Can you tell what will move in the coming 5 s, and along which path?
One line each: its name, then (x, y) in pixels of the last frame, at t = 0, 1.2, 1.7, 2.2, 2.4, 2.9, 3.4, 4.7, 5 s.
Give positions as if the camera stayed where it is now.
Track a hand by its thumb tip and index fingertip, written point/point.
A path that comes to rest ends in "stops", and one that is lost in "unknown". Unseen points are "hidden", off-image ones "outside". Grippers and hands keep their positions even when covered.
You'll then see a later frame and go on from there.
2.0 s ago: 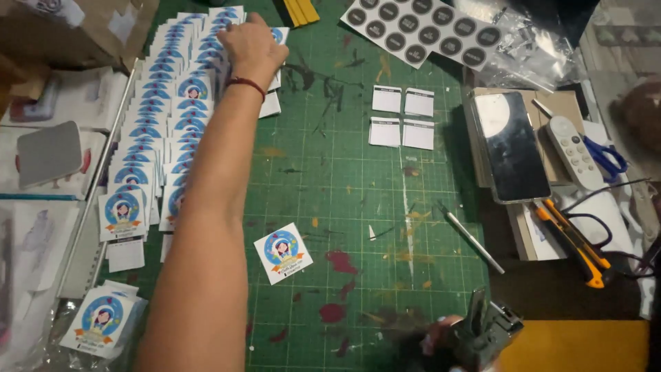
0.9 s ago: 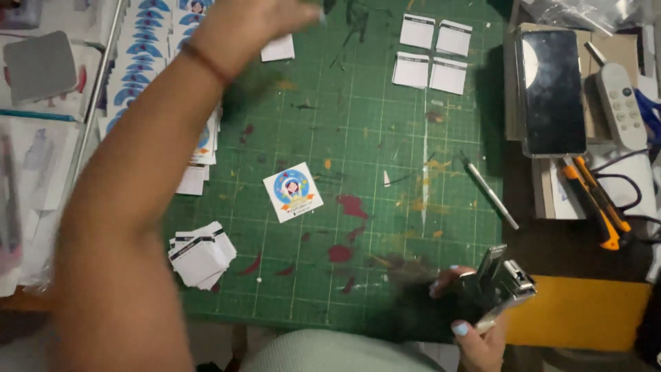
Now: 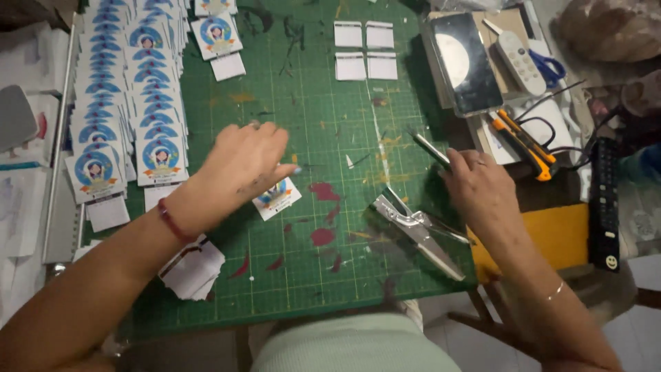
silver craft knife: (436, 153) (379, 93) (405, 118) (426, 133) stops
small white calendar pad: (350, 66) (360, 68) (361, 60) (383, 198) (367, 250) (331, 268) (334, 262) (336, 257) (336, 254)
left hand: (294, 171)/(274, 149) (347, 73)/(363, 58) (330, 66)/(340, 73) (373, 216)/(384, 202) (362, 302)/(370, 283) (314, 277)/(319, 263) (313, 271)/(317, 265) stops
right hand: (446, 179)/(449, 158) (399, 111)/(386, 91) (426, 131)/(423, 130) (399, 204)/(379, 191) (379, 248)/(370, 243) (347, 270)/(340, 266) (348, 269)/(339, 253) (349, 269)/(343, 248) (350, 269)/(347, 257)

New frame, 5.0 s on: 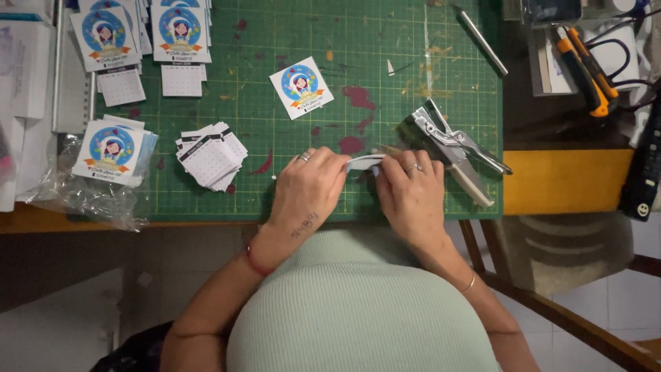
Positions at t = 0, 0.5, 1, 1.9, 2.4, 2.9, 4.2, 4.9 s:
blue cartoon logo card: (302, 88) (302, 88) (309, 90) (356, 131) (361, 132) (361, 130) (374, 139) (350, 116)
small white calendar pad: (365, 161) (371, 162) (371, 164) (364, 174) (366, 177) (365, 178) (375, 188) (360, 166)
left hand: (345, 167)/(348, 164) (333, 148)/(327, 134) (298, 109)/(280, 78) (347, 149)/(341, 136) (348, 150)/(344, 136) (346, 147)/(343, 132) (359, 163)/(362, 162) (343, 150)/(336, 167)
right hand: (380, 175)/(379, 161) (386, 170)/(389, 171) (387, 170)/(390, 171) (378, 181)/(378, 186) (381, 181)/(378, 187) (380, 182)/(374, 186) (387, 165)/(383, 172) (433, 170)/(461, 135)

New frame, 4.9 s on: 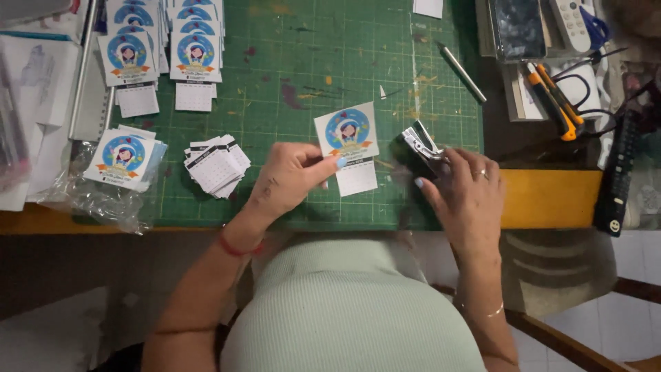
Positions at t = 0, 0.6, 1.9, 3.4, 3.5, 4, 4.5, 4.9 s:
metal plier stapler: (434, 157) (413, 181) (396, 172) (404, 158) (421, 160) (440, 137) (434, 132) (434, 132)
blue cartoon logo card: (347, 133) (318, 86) (364, 102) (367, 76) (352, 51) (280, 19) outside (247, 1)
small white calendar pad: (356, 176) (350, 133) (374, 154) (379, 129) (373, 107) (293, 71) (255, 46) (249, 50)
left hand: (341, 161)/(334, 177) (322, 123)/(322, 143) (361, 137)/(349, 160) (360, 86)/(359, 69) (345, 60)/(339, 50) (278, 23)/outside outside outside
right hand: (422, 181)/(446, 151) (425, 211)/(425, 183) (385, 209)/(386, 193) (395, 192)/(408, 161) (406, 193)/(428, 152) (437, 166)/(463, 131) (357, 51)/(360, 34) outside

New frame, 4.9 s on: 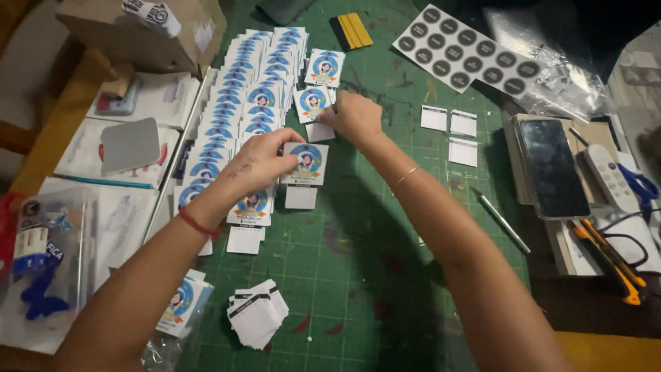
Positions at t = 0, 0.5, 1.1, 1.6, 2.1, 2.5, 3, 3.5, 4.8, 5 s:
blue cartoon logo card: (305, 163) (314, 113) (319, 109) stops
small white calendar pad: (301, 196) (314, 149) (321, 134) stops
blue logo card with calendar attached: (313, 105) (327, 86) stops
blue cartoon logo card: hidden hidden hidden hidden hidden hidden hidden (188, 273) (235, 258) (274, 270)
blue cartoon logo card: hidden hidden hidden hidden hidden hidden hidden hidden (204, 264) (239, 279)
left hand: (300, 163)/(304, 147) (309, 109)/(314, 94) unknown
right hand: (322, 115)/(340, 112) (339, 100)/(340, 104) (376, 154)/(372, 144) (296, 293)/(288, 287) (179, 310)/(198, 278) (189, 300)/(197, 275) (188, 294)/(188, 273) (187, 280)/(188, 269) (227, 269)/(218, 257) (280, 277)/(264, 265)

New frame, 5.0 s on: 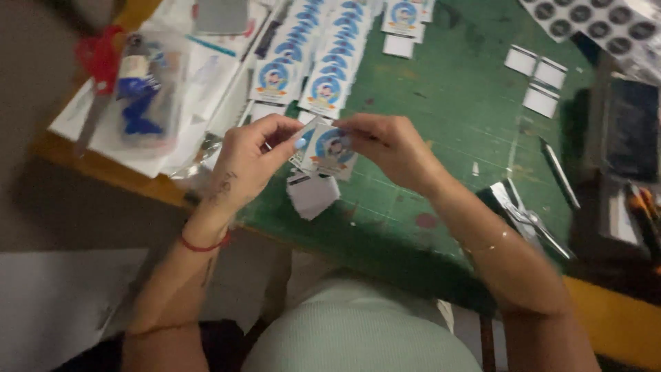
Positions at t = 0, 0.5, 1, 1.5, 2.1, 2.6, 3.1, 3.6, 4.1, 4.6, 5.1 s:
metal plier stapler: (522, 222) (522, 222) (522, 222) (522, 222) (522, 222) (522, 222) (532, 211) (534, 213) stops
silver craft knife: (561, 175) (561, 175) (561, 175) (561, 175) (561, 175) (561, 175) (561, 175) (561, 175) (557, 153) (541, 90) (551, 72)
small white calendar pad: (521, 60) (521, 60) (521, 60) (521, 60) (521, 60) (521, 60) (521, 60) (521, 60) (521, 60) (521, 60) (532, 52)
blue cartoon logo card: (333, 151) (481, 223) (450, 222) (403, 167) (409, 164) stops
blue cartoon logo card: (306, 143) (385, 158) (383, 165) (382, 156) stops
blue cartoon logo card: (247, 158) (247, 158) (247, 158) (247, 158) (247, 158) (241, 154) (328, 170) (436, 231) stops
left hand: (300, 143)/(303, 127) (379, 153)/(387, 130) (390, 157)/(381, 136) (377, 139)/(380, 120) (252, 162)/(270, 134) (238, 149)/(245, 134) (315, 151)/(325, 145) (457, 207)/(453, 199) (512, 74)/(510, 74) (509, 48)/(534, 45) (522, 60)/(524, 54)
right hand: (350, 142)/(338, 128) (507, 219)/(503, 200) (471, 216)/(473, 208) (412, 160)/(417, 150) (415, 172)/(423, 153) (445, 203)/(445, 182) (544, 236)/(550, 220) (543, 222)/(561, 201) (569, 175)/(572, 174) (546, 120)/(549, 90) (566, 114)/(558, 72)

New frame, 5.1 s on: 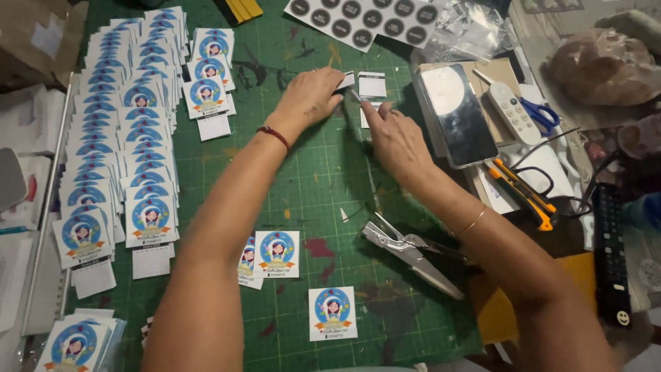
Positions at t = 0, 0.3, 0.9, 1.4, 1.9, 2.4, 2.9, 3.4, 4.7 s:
silver craft knife: (362, 100) (383, 137) (394, 217) stops
small white calendar pad: (344, 81) (343, 79) (360, 300) (330, 283) (334, 270) (326, 274) (313, 287) (337, 329) (344, 323)
blue cartoon logo card: (333, 313) (333, 313) (333, 313) (333, 313) (333, 313) (329, 313) (352, 330) (350, 300) (359, 281)
left hand: (336, 94)/(336, 88) (328, 78)/(334, 87) (345, 324)/(353, 298) (293, 317)/(301, 293) (315, 286)/(322, 280) (305, 287)/(306, 288) (296, 301)/(287, 311) (317, 332)/(310, 337) (332, 334)/(342, 319)
right hand: (393, 133)/(365, 101) (408, 161)/(395, 139) (391, 284)/(373, 259) (352, 296)/(344, 292) (351, 281)/(344, 271) (339, 335)/(344, 308) (355, 362)/(362, 341) (351, 327)/(347, 316) (364, 314)/(371, 281)

